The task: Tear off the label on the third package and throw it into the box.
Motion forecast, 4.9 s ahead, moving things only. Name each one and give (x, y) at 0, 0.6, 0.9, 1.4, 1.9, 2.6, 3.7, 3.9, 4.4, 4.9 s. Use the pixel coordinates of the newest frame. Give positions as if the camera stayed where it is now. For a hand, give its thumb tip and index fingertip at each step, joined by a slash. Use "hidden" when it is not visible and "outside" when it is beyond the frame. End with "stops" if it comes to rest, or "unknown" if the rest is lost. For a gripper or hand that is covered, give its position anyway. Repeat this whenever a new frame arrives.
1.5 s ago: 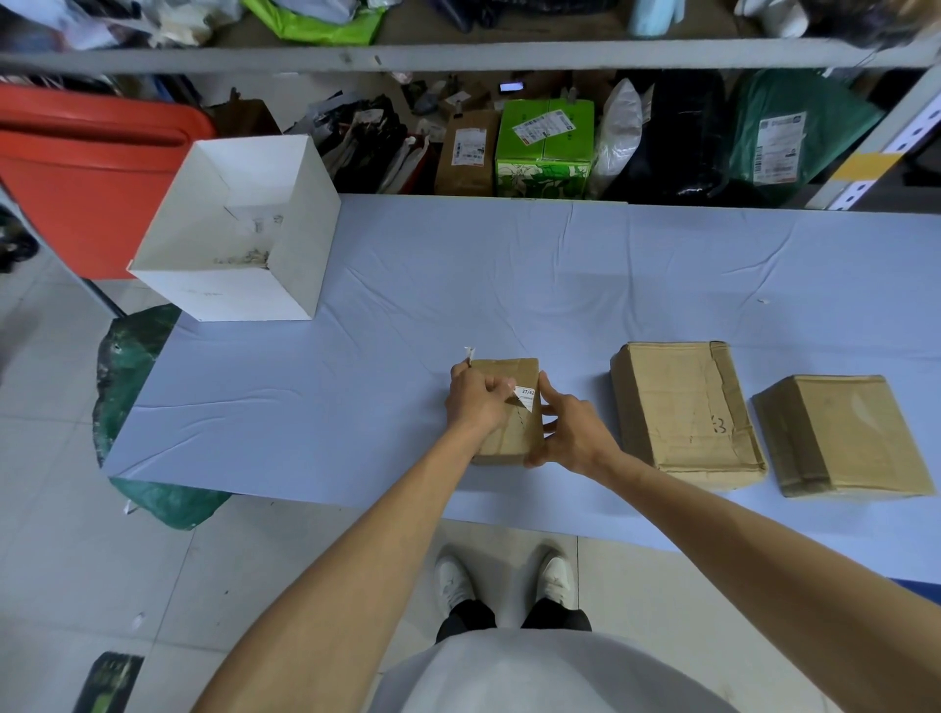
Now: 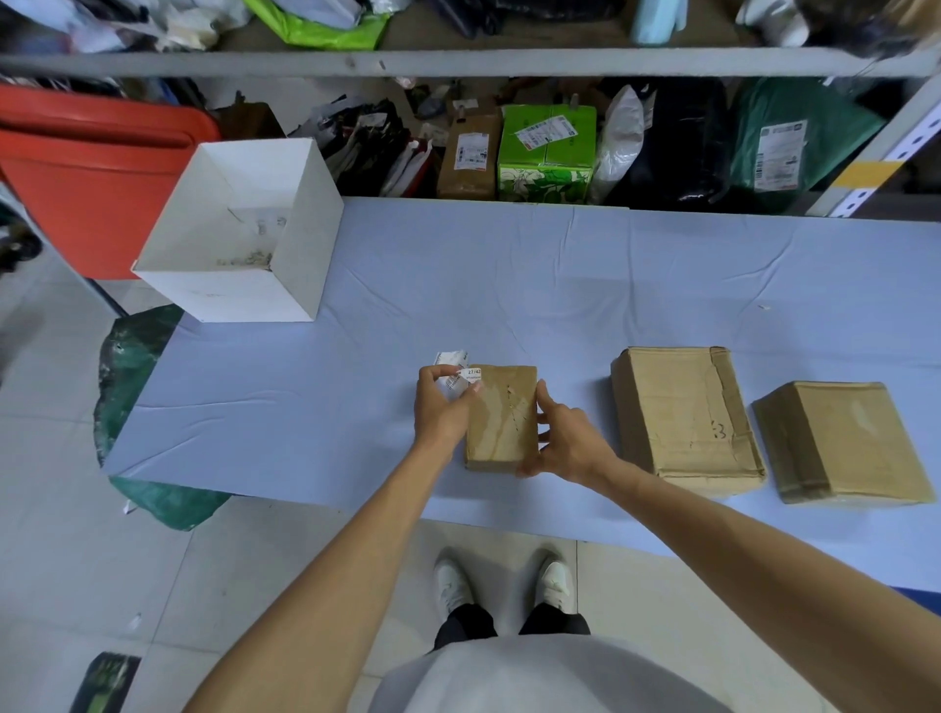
white paper shipping label: (457, 370) (463, 373) (461, 371) (471, 375) (479, 375) (460, 362) (492, 354) (506, 349) (504, 340) (515, 339)
small brown cardboard package: (501, 418) (505, 419) (506, 420) (510, 419) (517, 418) stops
left hand: (478, 382)/(456, 371) (479, 416)/(457, 382) (482, 410)/(460, 379) (485, 402)/(471, 377) (490, 398)/(477, 377) (464, 379)/(448, 368) (487, 353)/(484, 354) (508, 349)/(500, 348) (499, 344)/(496, 343) (510, 340)/(511, 331)
right hand: (516, 472)/(535, 378) (496, 440)/(534, 371) (540, 381)/(531, 393) (495, 422)/(539, 383) (487, 423)/(543, 383) (542, 383)/(550, 377) (508, 360)/(501, 364) (526, 355)/(529, 351) (503, 339)/(508, 357) (518, 341)/(523, 327)

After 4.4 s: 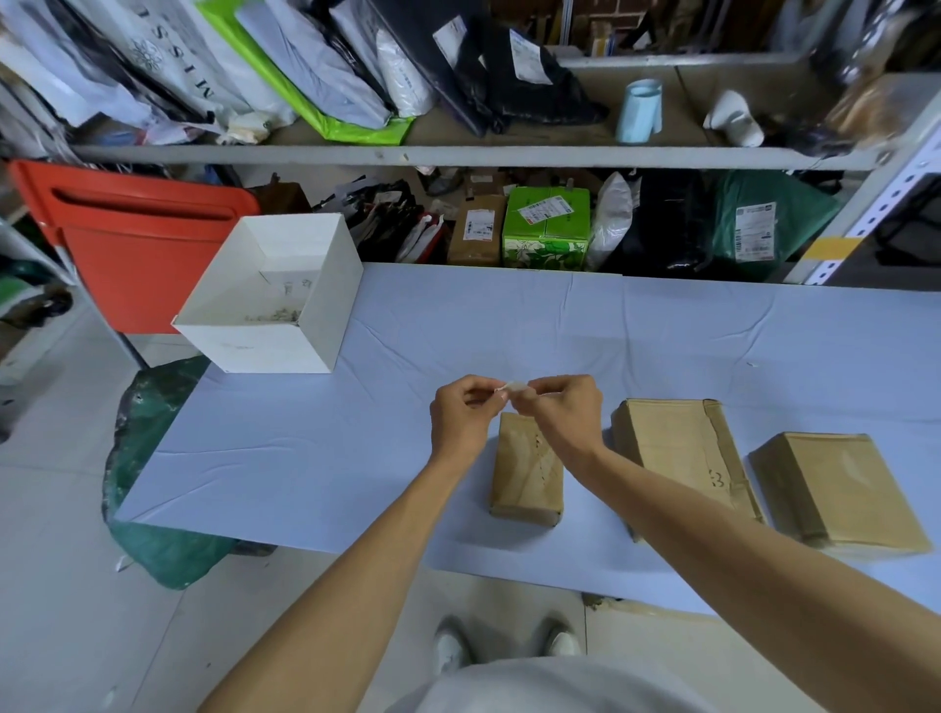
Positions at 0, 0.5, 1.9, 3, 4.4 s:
white paper shipping label: (512, 388) (521, 387) (496, 386) (463, 367) (258, 281)
left hand: (507, 392)/(504, 391) (517, 388)/(517, 380) (486, 377)/(492, 380) (461, 368)/(456, 361) (224, 304)/(227, 303)
right hand: (511, 386)/(516, 403) (524, 389)/(528, 377) (508, 378)/(497, 387) (462, 367)/(467, 364) (270, 283)/(260, 279)

